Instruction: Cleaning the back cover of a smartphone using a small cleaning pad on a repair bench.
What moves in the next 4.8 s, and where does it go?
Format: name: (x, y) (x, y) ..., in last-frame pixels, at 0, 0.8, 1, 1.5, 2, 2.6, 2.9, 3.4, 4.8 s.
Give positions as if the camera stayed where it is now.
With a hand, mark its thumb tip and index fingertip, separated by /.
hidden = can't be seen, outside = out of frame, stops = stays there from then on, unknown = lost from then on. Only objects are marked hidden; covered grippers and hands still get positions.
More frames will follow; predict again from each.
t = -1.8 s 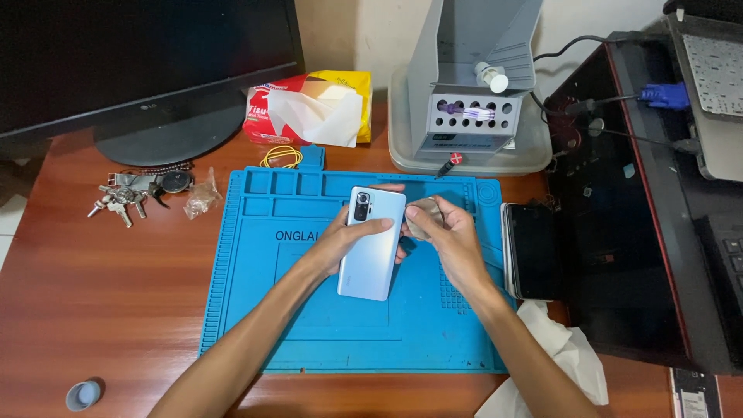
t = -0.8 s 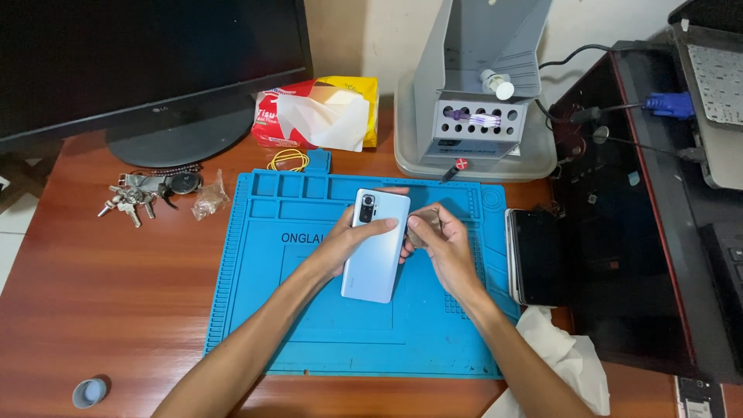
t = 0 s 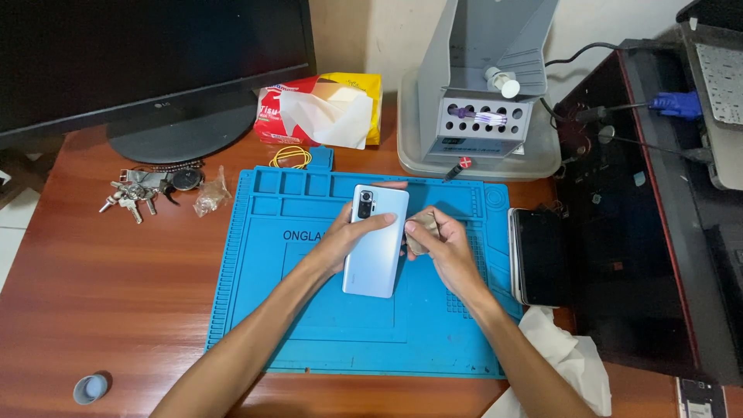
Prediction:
light blue smartphone: (376, 242) (375, 240) (375, 240) (373, 240) (372, 234) (368, 232) (362, 227) (355, 222) (350, 217)
small silvery square pad: (421, 230) (421, 232) (420, 233) (419, 235) (418, 227) (416, 228) (409, 233) (403, 238) (396, 245)
left hand: (419, 203)/(397, 188) (416, 203)/(392, 188) (415, 205)/(392, 189) (408, 206)/(389, 192) (398, 203)/(386, 193) (402, 192)/(393, 180) (387, 192)/(388, 186) (377, 178)/(376, 175) (375, 178)/(376, 172)
right hand: (404, 225)/(406, 228) (403, 228)/(404, 230) (403, 227)/(405, 232) (401, 229)/(404, 235) (404, 223)/(401, 225) (402, 224)/(399, 225) (397, 233)/(394, 231) (391, 239)/(388, 240) (387, 249)/(386, 239)

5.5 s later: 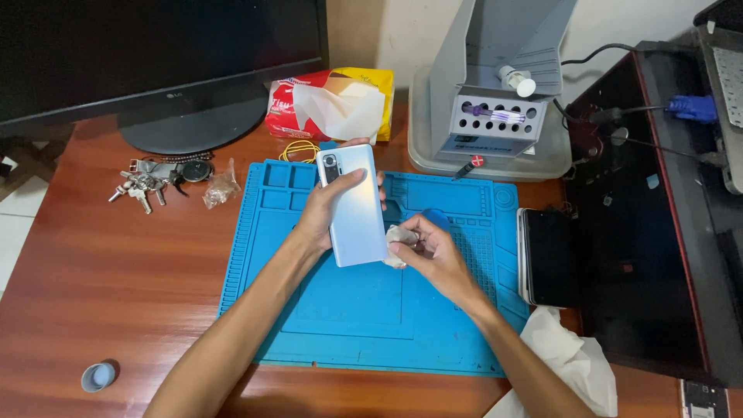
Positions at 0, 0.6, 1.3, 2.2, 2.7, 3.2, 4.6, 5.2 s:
light blue smartphone: (353, 206) (351, 202) (377, 187) (392, 284) (390, 278) (385, 267) (382, 252) (385, 239)
small silvery square pad: (399, 246) (392, 252) (437, 215) (424, 224) (429, 216) (430, 214) (440, 204) (452, 200)
left hand: (376, 162)/(375, 162) (372, 161)/(371, 159) (369, 153)/(372, 157) (414, 213)/(441, 253) (416, 229)/(441, 253) (423, 242)/(427, 227) (416, 224)/(417, 208) (413, 204)/(406, 193)
right hand: (393, 249)/(394, 241) (382, 253)/(387, 245) (424, 221)/(428, 208) (419, 237)/(411, 225) (423, 222)/(419, 221) (424, 216)/(422, 217) (432, 211)/(430, 201) (441, 204)/(441, 196)

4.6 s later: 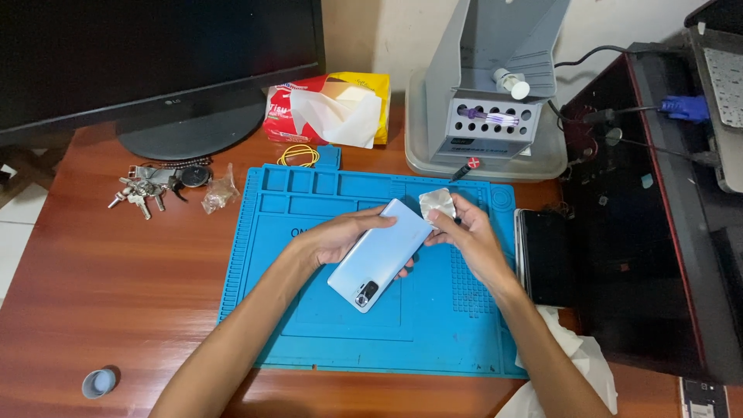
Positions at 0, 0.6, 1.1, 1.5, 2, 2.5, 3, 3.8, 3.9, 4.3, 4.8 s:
light blue smartphone: (380, 254) (383, 242) (380, 237) (379, 232) (377, 228) (377, 226) (377, 227) (375, 221) (374, 220) (373, 214) (370, 209)
small silvery square pad: (437, 206) (449, 202) (437, 210) (428, 217) (421, 224) (417, 229) stops
left hand: (413, 226)/(414, 211) (409, 206)/(403, 195) (398, 200)/(392, 191) (392, 195)/(389, 188) (388, 189)/(386, 184) (387, 187)/(386, 181) (386, 189)/(385, 182) (380, 180)/(379, 173) (382, 178)/(380, 171) (378, 173)/(372, 166) (367, 169)/(368, 160)
right hand: (428, 213)/(427, 203) (437, 206)/(438, 198) (427, 212)/(427, 206) (418, 219)/(419, 214) (407, 229)/(412, 223) (403, 234)/(409, 230) (404, 235)/(410, 231) (399, 238)/(406, 232) stops

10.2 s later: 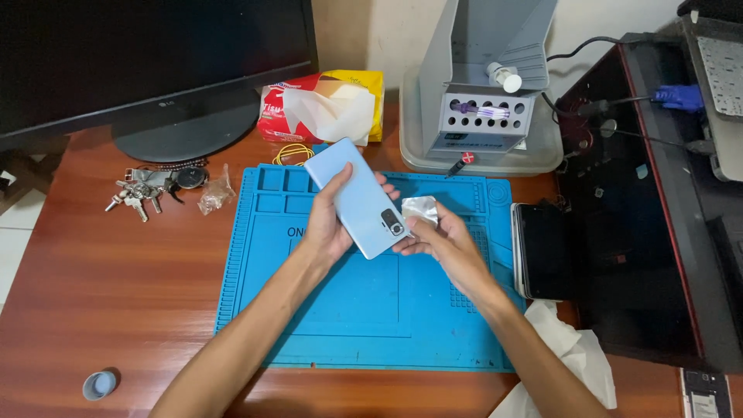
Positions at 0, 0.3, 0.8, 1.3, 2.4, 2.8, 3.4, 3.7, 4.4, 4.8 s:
light blue smartphone: (358, 197) (343, 196) (337, 194) (339, 193) (338, 194) (337, 193) (337, 193) (343, 195) (366, 212) (370, 249)
small silvery square pad: (419, 214) (418, 215) (413, 225) (414, 228) (407, 238) (409, 235) (405, 238) (412, 238) (441, 202) (427, 198)
left hand: (351, 163)/(373, 166) (336, 158)/(365, 159) (330, 158)/(360, 159) (335, 158)/(367, 155) (331, 159)/(364, 155) (331, 160)/(364, 154) (332, 160)/(364, 154) (336, 162)/(364, 150) (349, 193)/(356, 191) (394, 249)/(401, 233)
right hand: (406, 222)/(403, 213) (403, 225)/(400, 215) (396, 232)/(398, 223) (396, 231)/(399, 224) (388, 238)/(389, 231) (387, 237)/(390, 231) (383, 241)/(386, 236) (388, 236)/(392, 229) (418, 208)/(422, 199) (414, 210)/(414, 196)

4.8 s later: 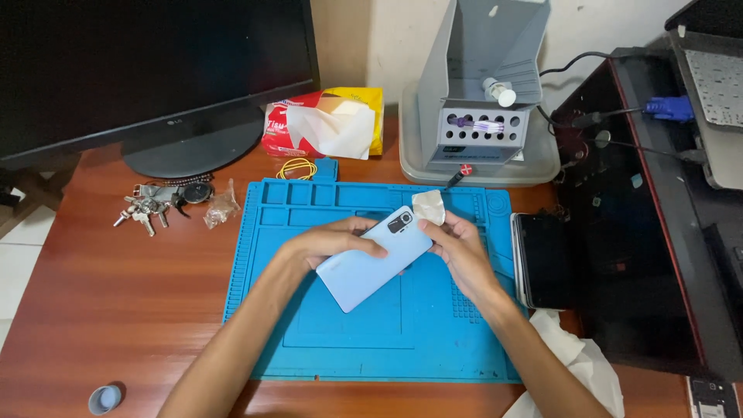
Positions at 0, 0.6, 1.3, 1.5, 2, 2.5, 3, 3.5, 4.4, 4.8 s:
left hand: (397, 258)/(403, 243) (398, 244)/(408, 252) (391, 241)/(406, 250) (388, 240)/(405, 249) (390, 243)/(406, 250) (397, 249)/(411, 243) (395, 245)/(408, 245) (394, 242)/(410, 244) (401, 251)/(411, 235) (397, 248)/(408, 233)
right hand: (415, 219)/(415, 206) (413, 222)/(413, 207) (413, 226)/(412, 208) (412, 227)/(410, 210) (414, 228)/(412, 209) (413, 230)/(412, 211) (412, 230)/(410, 213) (412, 231)/(411, 214) stops

